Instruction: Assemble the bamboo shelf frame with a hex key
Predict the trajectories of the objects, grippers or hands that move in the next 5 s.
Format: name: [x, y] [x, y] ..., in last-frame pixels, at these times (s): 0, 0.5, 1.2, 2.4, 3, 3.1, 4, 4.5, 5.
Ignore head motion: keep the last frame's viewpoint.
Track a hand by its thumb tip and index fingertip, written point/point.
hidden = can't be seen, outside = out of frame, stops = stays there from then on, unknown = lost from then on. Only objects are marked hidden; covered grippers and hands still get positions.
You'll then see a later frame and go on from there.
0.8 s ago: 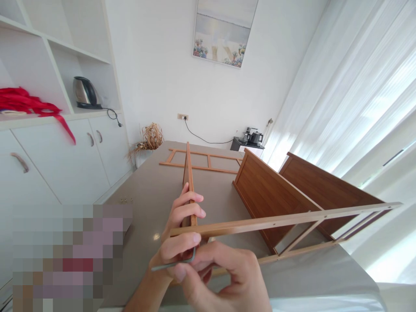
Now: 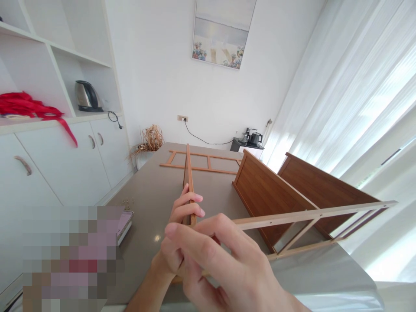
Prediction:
metal L-shaped hex key: hidden [205, 245] [206, 255] [197, 256] [199, 250] [199, 250] [199, 250] [197, 248] [198, 254]
right hand: [201, 246]/[169, 236] [211, 243]/[219, 237] [209, 253]/[223, 266] [212, 255]/[201, 262] [210, 252]/[200, 254] [214, 253]/[201, 253] [225, 246]/[204, 248] [204, 257]/[208, 276] [207, 262]/[207, 274]

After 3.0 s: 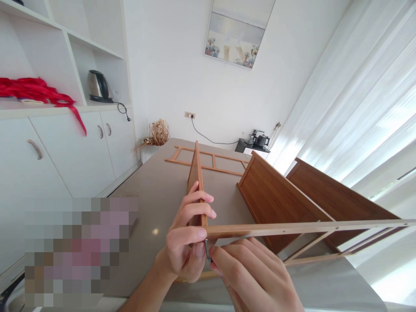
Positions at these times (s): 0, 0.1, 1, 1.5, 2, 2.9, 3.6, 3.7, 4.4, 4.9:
right hand: [220, 257]/[209, 258] [225, 259]/[211, 257] [237, 253]/[213, 252] [213, 261]/[215, 281] [216, 267]/[215, 280] [238, 258]/[220, 260] [211, 268]/[213, 284] [209, 271]/[212, 282] [234, 262]/[219, 263] [246, 251]/[232, 261]

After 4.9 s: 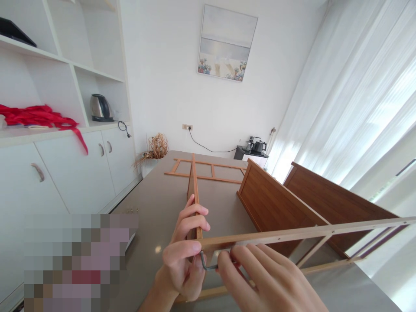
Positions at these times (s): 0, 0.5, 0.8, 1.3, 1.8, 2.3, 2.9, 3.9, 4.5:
metal L-shaped hex key: [207, 267] [204, 267] [203, 270] [209, 271] [208, 267] [202, 269] [203, 280] [203, 267] [203, 271]
left hand: [197, 249]/[197, 252] [199, 252]/[196, 252] [198, 250]/[196, 253] [197, 249]/[194, 253] [200, 249]/[196, 254] [198, 249]/[196, 252] [198, 249]/[193, 250] [198, 249]/[189, 247] [199, 249]/[192, 250]
right hand: [242, 261]/[229, 273] [209, 278]/[217, 295] [209, 281]/[212, 295] [241, 270]/[222, 271] [246, 257]/[235, 277] [208, 279]/[208, 288] [223, 276]/[212, 278] [216, 274]/[212, 287] [215, 279]/[207, 289]

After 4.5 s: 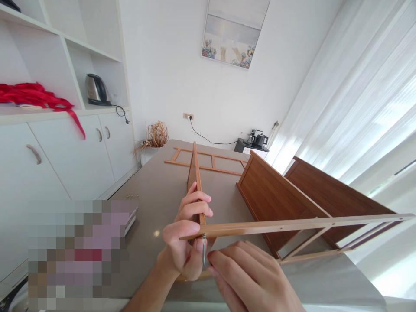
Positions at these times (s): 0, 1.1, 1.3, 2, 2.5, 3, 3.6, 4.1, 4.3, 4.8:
metal L-shaped hex key: [204, 255] [205, 252] [202, 263] [209, 253] [208, 252] [205, 252] [203, 253] [206, 251] [206, 252] [207, 245]
right hand: [216, 263]/[208, 272] [212, 264]/[217, 287] [215, 271]/[208, 281] [244, 255]/[231, 273] [223, 259]/[226, 283] [211, 266]/[215, 290] [207, 266]/[206, 277] [226, 254]/[221, 273] [235, 258]/[225, 279] [252, 268]/[240, 286]

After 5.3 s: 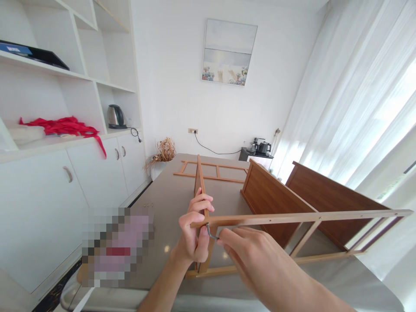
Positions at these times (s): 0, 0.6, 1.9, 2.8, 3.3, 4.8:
right hand: [230, 243]/[233, 261] [212, 248]/[217, 268] [224, 244]/[222, 263] [217, 249]/[217, 264] [230, 244]/[216, 244] [246, 229]/[227, 230]

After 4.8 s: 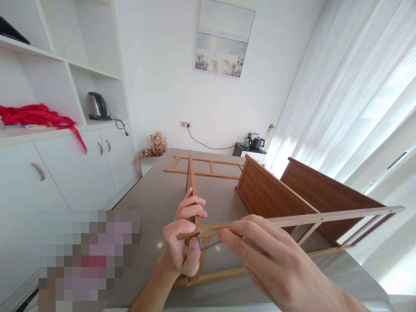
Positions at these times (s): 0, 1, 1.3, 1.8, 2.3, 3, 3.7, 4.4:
metal L-shaped hex key: [207, 247] [202, 251] [200, 249] [202, 256] [205, 250] [200, 250] [196, 258] [207, 247]
right hand: [246, 244]/[222, 244] [217, 257]/[208, 266] [210, 260]/[200, 259] [220, 260]/[206, 258] [231, 246]/[215, 242] [207, 258]/[203, 270] [211, 263]/[200, 265] [239, 251]/[223, 245]

